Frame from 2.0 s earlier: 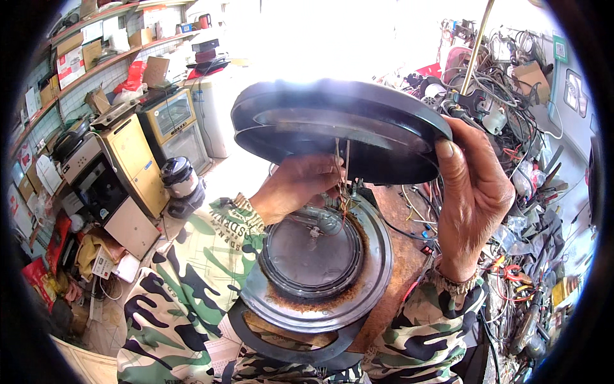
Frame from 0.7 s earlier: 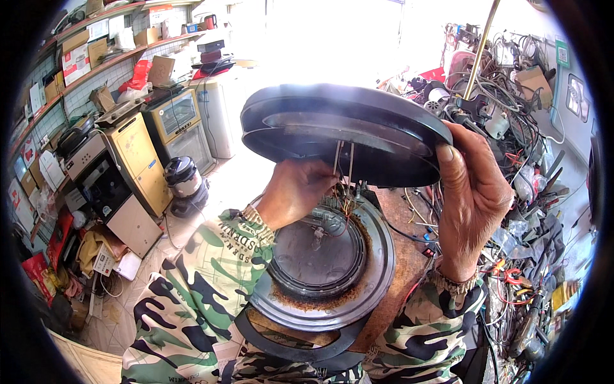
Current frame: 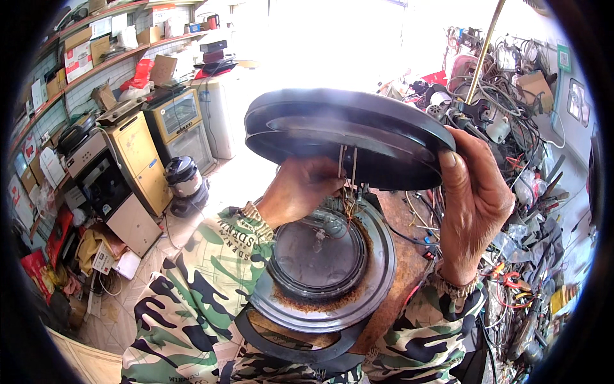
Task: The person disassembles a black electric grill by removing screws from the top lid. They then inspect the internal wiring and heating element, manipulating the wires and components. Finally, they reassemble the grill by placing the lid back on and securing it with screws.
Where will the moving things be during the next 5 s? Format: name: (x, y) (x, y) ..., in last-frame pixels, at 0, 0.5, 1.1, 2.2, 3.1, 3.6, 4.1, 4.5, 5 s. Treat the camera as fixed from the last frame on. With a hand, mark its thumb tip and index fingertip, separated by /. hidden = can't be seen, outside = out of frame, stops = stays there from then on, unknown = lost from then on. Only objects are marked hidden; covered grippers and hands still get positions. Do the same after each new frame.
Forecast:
black grill lid: (349, 137) (349, 135) (353, 137) (372, 128) (362, 129) (370, 131) (379, 144) (371, 163) (325, 138)
white wires with small orange circuit board: (347, 165) (353, 166) (356, 158) (356, 158) (359, 154) (391, 169) (391, 169) (391, 169) (363, 166)
left hand: (338, 182)/(340, 177) (339, 156)/(342, 159) (316, 180)/(309, 169) (277, 85)/(275, 98) (261, 102)/(261, 114) (271, 99)/(270, 104) (263, 143)/(280, 125) (315, 210)/(294, 183) (236, 194)/(228, 182)
right hand: (439, 151)/(448, 132) (442, 151)/(450, 130) (445, 149)/(453, 131) (426, 160)/(426, 154) (344, 171)/(352, 134) (413, 137)/(400, 129) (444, 129)/(405, 137) (426, 140)/(396, 152) (405, 172)/(368, 165)

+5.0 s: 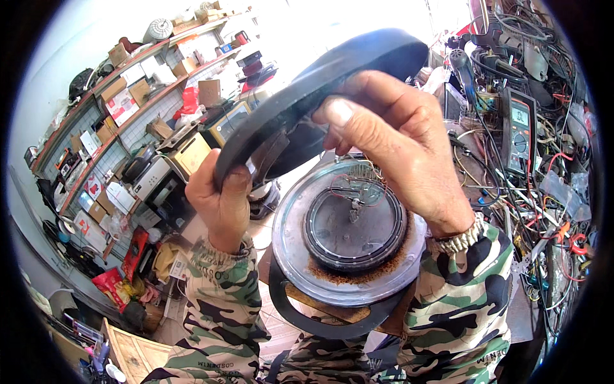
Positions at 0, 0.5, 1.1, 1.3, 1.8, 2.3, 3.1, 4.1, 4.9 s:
black grill lid: (315, 104) (344, 90) (328, 98) (324, 102) (311, 105) (316, 106) (322, 100) stops
white wires with small orange circuit board: (351, 118) (342, 124) (324, 132) (322, 136) (313, 140) (315, 139) (335, 143) stops
left hand: (238, 165)/(244, 161) (226, 142)/(251, 156) (226, 164)/(255, 179) (229, 168)/(256, 184) (217, 178)/(246, 191) (231, 184)/(261, 198) (229, 190)/(261, 200) stops
right hand: (337, 100)/(321, 109) (404, 56)/(376, 77) (391, 134)/(396, 143) (410, 187)/(417, 190) (512, 167)/(505, 171) (386, 180)/(392, 170) (354, 138)/(353, 130) (372, 137)/(366, 132) (367, 138)/(366, 132)

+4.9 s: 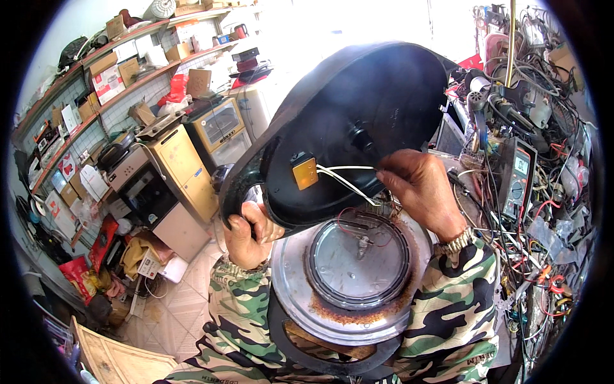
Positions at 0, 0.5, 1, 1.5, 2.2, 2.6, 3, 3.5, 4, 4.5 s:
white wires with small orange circuit board: (343, 175) (331, 175) (329, 172) (322, 170) (319, 171) (319, 172) (322, 175) (322, 175) (323, 177) (326, 181)
left hand: (224, 221)/(257, 234) (209, 218)/(245, 233) (211, 220)/(245, 237) (218, 223)/(253, 238) (212, 222)/(250, 241) (216, 222)/(252, 239) (218, 224)/(253, 240) (220, 226)/(255, 239) stops
right hand: (383, 177)/(381, 169) (352, 198)/(353, 165) (355, 186)/(346, 174) (340, 176)/(332, 164) (327, 175)/(324, 162) (328, 178)/(324, 166) (334, 183)/(331, 169) (328, 182)/(325, 165) (333, 188)/(330, 172) (337, 190)/(338, 184)

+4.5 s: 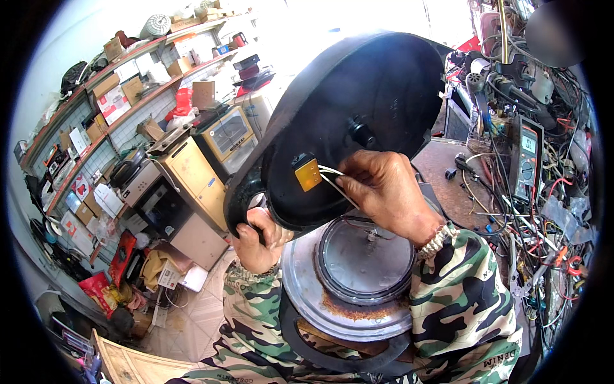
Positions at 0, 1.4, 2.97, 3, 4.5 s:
black grill lid: (345, 129) (351, 184) (390, 221) (392, 221) (289, 172)
white wires with small orange circuit board: (333, 177) hidden hidden hidden (275, 220)
black power cord with plug: (462, 164) (462, 164) (476, 149) (479, 149) (470, 175)
left hand: (232, 230)/(269, 239) (288, 263)/(277, 264) (329, 327)/(324, 320) (329, 324)/(324, 317) (225, 302)/(202, 257)
right hand: (345, 184)/(346, 179) (505, 238)/(503, 237) (473, 157)/(482, 154) (475, 158)/(484, 156) (419, 184)/(422, 171)

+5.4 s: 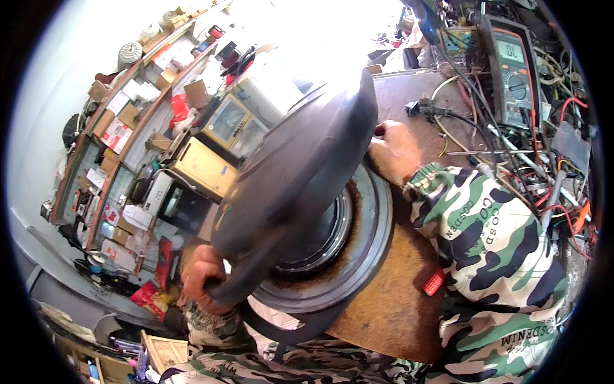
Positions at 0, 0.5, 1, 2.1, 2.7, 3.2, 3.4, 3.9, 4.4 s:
black grill lid: (296, 173) (303, 184) (297, 186) (283, 184) (285, 183) (283, 196) (281, 196) (290, 197) (284, 199)
black power cord with plug: (427, 108) (422, 106) (423, 97) (453, 64) (462, 64) (463, 51) stops
left hand: (225, 269)/(217, 276) (256, 284)/(232, 284) (252, 289)/(233, 286) (231, 283)/(220, 283) (228, 288)/(224, 283) (246, 303)/(238, 296) (250, 302)/(240, 297) (255, 309)/(254, 300) (259, 306)/(254, 299)
right hand: (357, 141)/(368, 141) (422, 103)/(431, 97) (430, 107)/(438, 101) (448, 74)/(460, 82) (460, 64)/(468, 74) (459, 51)/(472, 65) stops

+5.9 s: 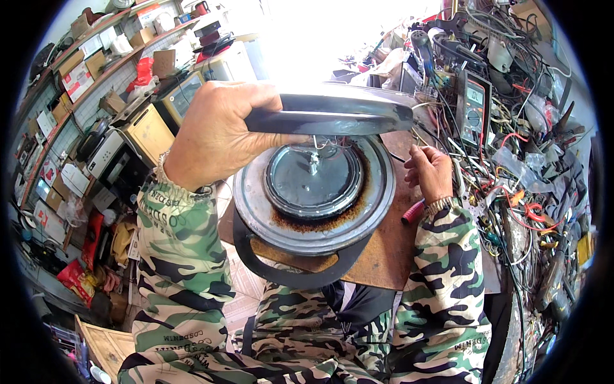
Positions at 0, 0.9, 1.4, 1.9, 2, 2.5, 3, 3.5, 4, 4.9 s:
black grill lid: (331, 110) (309, 87) (302, 70) (301, 70) (301, 68) (327, 76) (334, 74) (326, 71) (330, 75) (334, 78)
white wires with small orange circuit board: (321, 144) (301, 116) (296, 102) (294, 104) (285, 106) hidden hidden hidden hidden hidden
left hand: (300, 143)/(269, 120) (295, 109)/(289, 78) (286, 82)/(282, 59) (297, 84)/(290, 58) (302, 85)/(291, 59) (316, 94)/(306, 71) (315, 95)/(304, 72) (310, 90)/(298, 67) (313, 98)/(302, 75) (319, 99)/(307, 76)
right hand: (413, 145)/(409, 155) (413, 159)/(413, 162) (413, 161)/(413, 164) (412, 162)/(414, 163) (406, 160)/(408, 157) (353, 167)/(334, 145) (366, 171)/(361, 154) (348, 152)/(370, 134) (354, 136)/(360, 124) (382, 134)/(387, 128)

